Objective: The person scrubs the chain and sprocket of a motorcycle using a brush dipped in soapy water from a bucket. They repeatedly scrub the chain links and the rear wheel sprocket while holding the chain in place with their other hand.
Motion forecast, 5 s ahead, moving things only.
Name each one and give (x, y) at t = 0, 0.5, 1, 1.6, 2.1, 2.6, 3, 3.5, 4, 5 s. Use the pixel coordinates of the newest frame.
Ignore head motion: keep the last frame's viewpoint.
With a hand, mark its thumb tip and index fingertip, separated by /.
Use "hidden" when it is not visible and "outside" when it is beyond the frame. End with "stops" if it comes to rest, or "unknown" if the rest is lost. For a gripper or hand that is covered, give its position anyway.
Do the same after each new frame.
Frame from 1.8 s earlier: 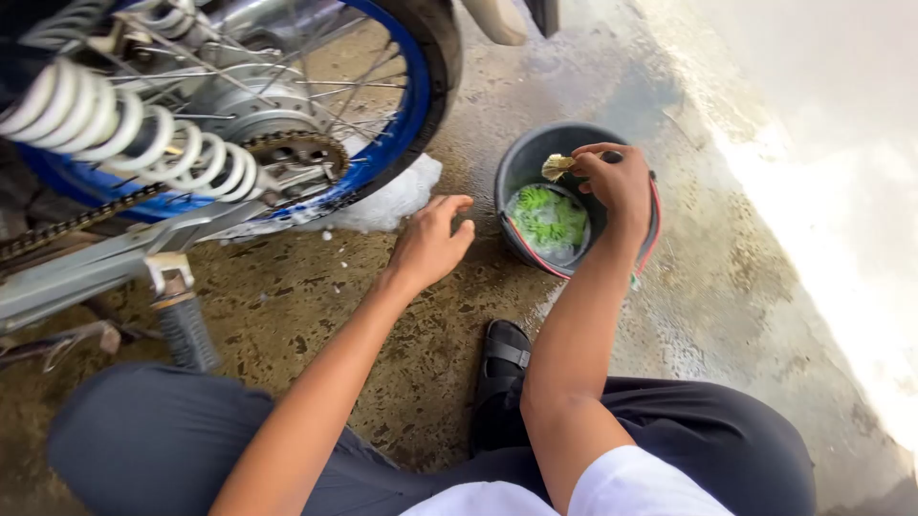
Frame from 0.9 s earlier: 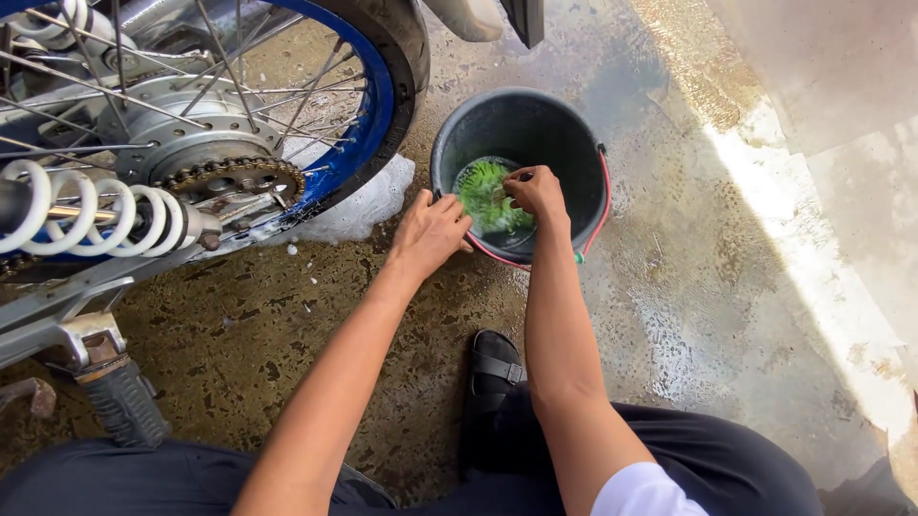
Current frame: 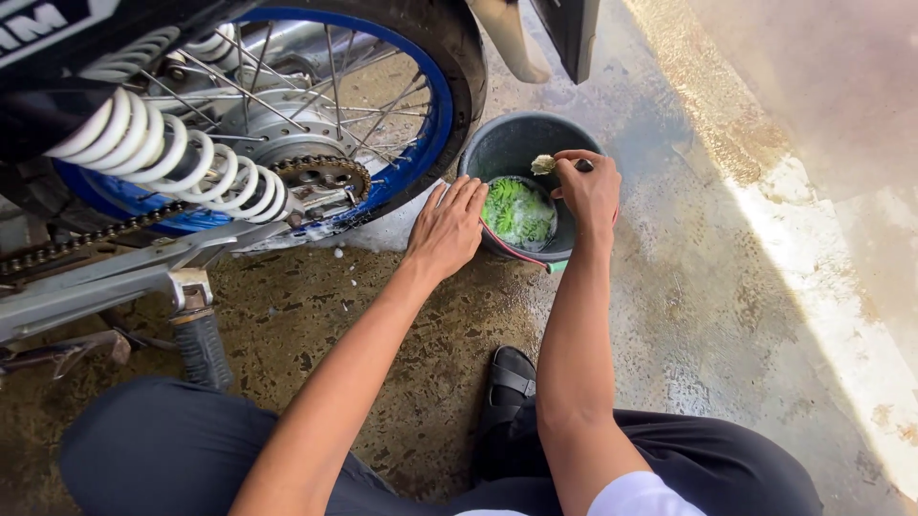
small paintbrush with black handle: (559, 165) (540, 171) (450, 163) (385, 213) (384, 211) (384, 209) (383, 214) (383, 214) (380, 213) (388, 212)
dark gray bucket with red handle: (536, 189) (525, 187) (514, 192) stops
left hand: (477, 225)/(482, 187) (456, 218)/(460, 176) (372, 269)/(359, 233) (281, 253)/(283, 246) (261, 233)/(255, 231) (312, 245)/(304, 245) (197, 263)/(270, 238) (238, 227)/(288, 227) (187, 238)/(276, 231) (211, 235)/(276, 224)
right hand: (560, 173)/(551, 161) (540, 171)/(532, 164) (462, 162)/(455, 153) (382, 218)/(373, 214) (381, 218)/(371, 212) (384, 215)/(372, 209) (384, 219)/(375, 215) (380, 219)/(371, 214) (382, 217)/(370, 215) (386, 220)/(379, 214)

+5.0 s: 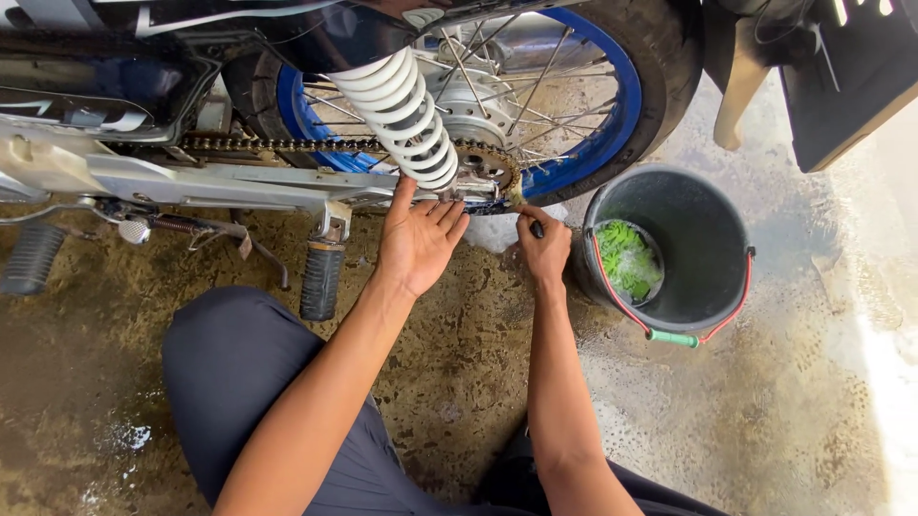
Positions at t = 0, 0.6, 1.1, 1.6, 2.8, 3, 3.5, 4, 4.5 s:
left hand: (406, 172)/(442, 184) (396, 176)/(434, 187) (455, 271)/(451, 226) (469, 259)/(471, 224) (439, 255)/(469, 199) (443, 260)/(466, 202) (444, 260)/(466, 202) (449, 276)/(466, 207) (446, 271)/(457, 224)

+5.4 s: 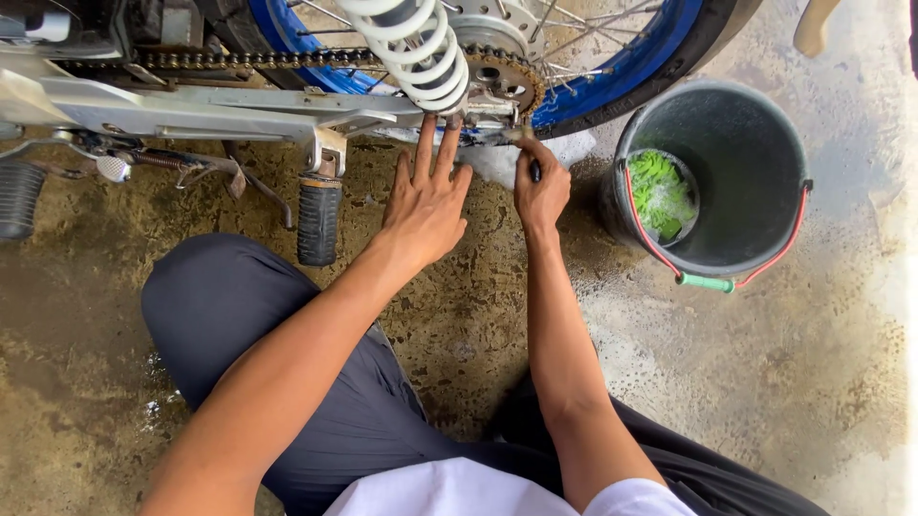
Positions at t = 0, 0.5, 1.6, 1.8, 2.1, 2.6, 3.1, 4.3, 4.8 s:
small paintbrush with black handle: (526, 148) (523, 152) (499, 156) (500, 156) (503, 154) (521, 153) (508, 158) (511, 159) (519, 157)
right hand: (525, 153)/(515, 146) (522, 158)/(512, 147) (503, 161)/(491, 156) (498, 165)/(488, 160) (502, 160)/(491, 152) (518, 158)/(506, 151) (508, 168)/(497, 160) (509, 161)/(497, 156) (516, 159)/(507, 152)

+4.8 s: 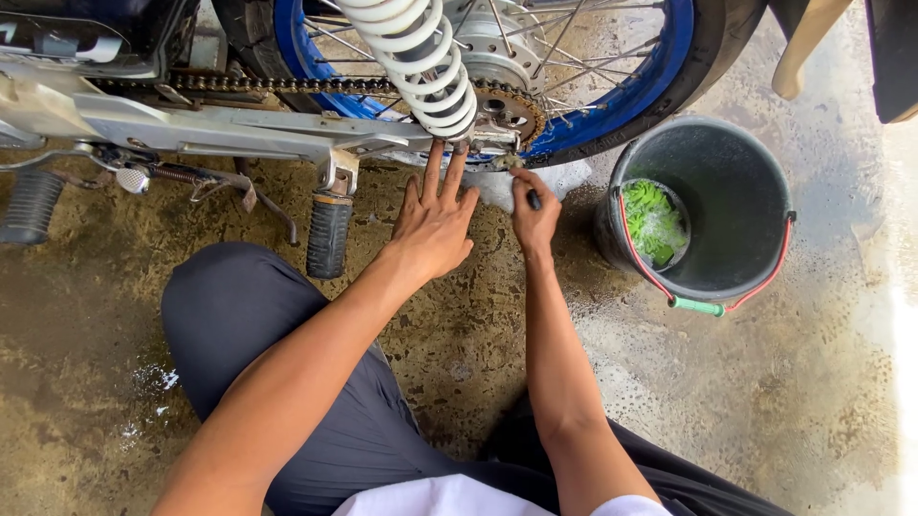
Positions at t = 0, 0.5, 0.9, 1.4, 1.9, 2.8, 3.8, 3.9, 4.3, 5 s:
small paintbrush with black handle: (522, 179) (522, 180) (510, 183) (520, 178) (542, 174) (550, 164) (555, 162) (561, 159) stops
right hand: (519, 181)/(510, 174) (518, 181)/(511, 176) (507, 189)/(498, 181) (520, 181)/(511, 175) (537, 181)/(531, 169) (550, 172)/(543, 160) (551, 172)/(544, 164) (561, 166)/(552, 156) (550, 168)/(543, 160) (560, 160)/(556, 152)

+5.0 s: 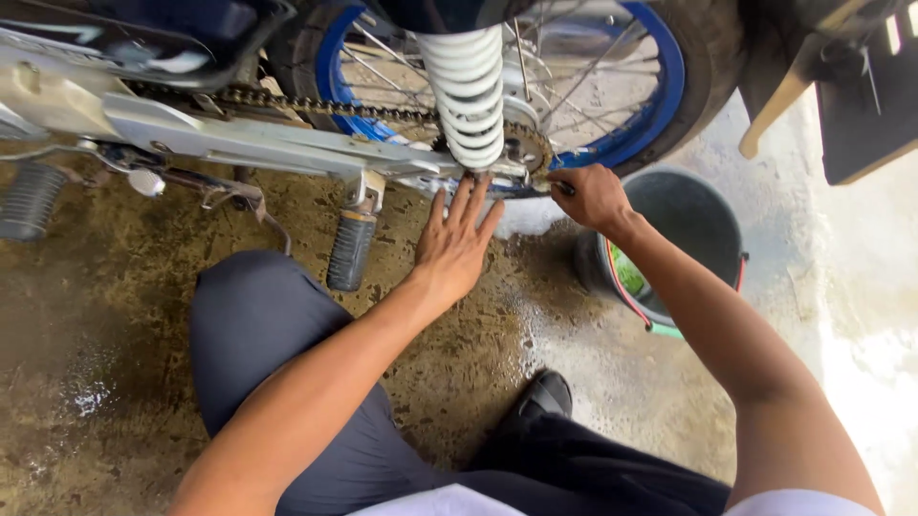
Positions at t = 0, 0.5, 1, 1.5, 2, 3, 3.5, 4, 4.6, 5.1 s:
small paintbrush with black handle: (552, 182) (552, 177) (552, 184) (565, 173) (572, 180) (572, 170) (570, 175) (560, 184) (663, 184) (642, 272)
dark gray bucket with red handle: (664, 247) (664, 247) (664, 247) (664, 247) (664, 247) (664, 247) (664, 247) (664, 247) (664, 247) (662, 269)
left hand: (458, 244)/(495, 207) (471, 264)/(508, 227) (498, 254)/(524, 200) (493, 265)/(518, 207) (479, 251)/(509, 206) (466, 237)/(507, 204) (468, 235)/(506, 206) (476, 242)/(506, 206) (542, 250)/(568, 200) (609, 322)/(618, 278)
right hand: (551, 189)/(548, 182) (552, 184)/(546, 178) (555, 197)/(549, 190) (560, 185)/(562, 183) (571, 196)/(565, 187) (571, 176)/(560, 164) (573, 182)/(560, 176) (563, 194)/(552, 186) (657, 191)/(652, 179) (630, 280)/(629, 277)

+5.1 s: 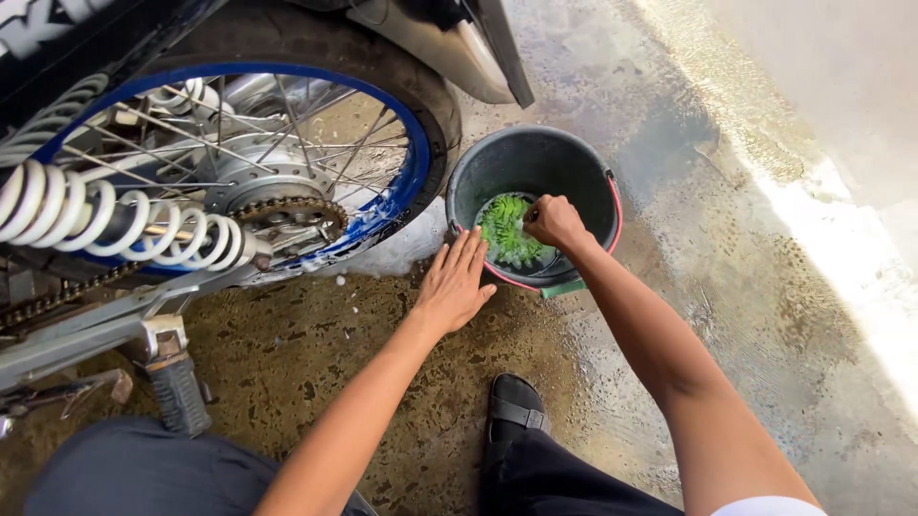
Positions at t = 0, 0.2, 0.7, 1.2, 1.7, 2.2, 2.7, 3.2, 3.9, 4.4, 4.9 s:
small paintbrush with black handle: (532, 214) (551, 217) (569, 177) (517, 163) (383, 216) (375, 198) (363, 208) (370, 200) (370, 212) (363, 199) (365, 215)
dark gray bucket with red handle: (534, 205) (546, 203) (566, 186) (547, 171) stops
left hand: (493, 287)/(483, 243) (512, 275)/(489, 225) (541, 256)/(519, 208) (462, 270)/(449, 216) (345, 318)/(328, 259) (315, 307)/(293, 253) (296, 304)/(304, 270) (311, 311)/(312, 278) (310, 309)/(315, 276) stops
right hand: (526, 226)/(525, 224) (546, 227)/(543, 226) (564, 183)/(559, 176) (519, 169)/(512, 157) (385, 224)/(380, 220) (376, 208)/(369, 200) (374, 211)/(362, 212) (378, 208)/(365, 202) (377, 217)/(368, 218) (366, 210)/(355, 205) (376, 220)/(366, 220)

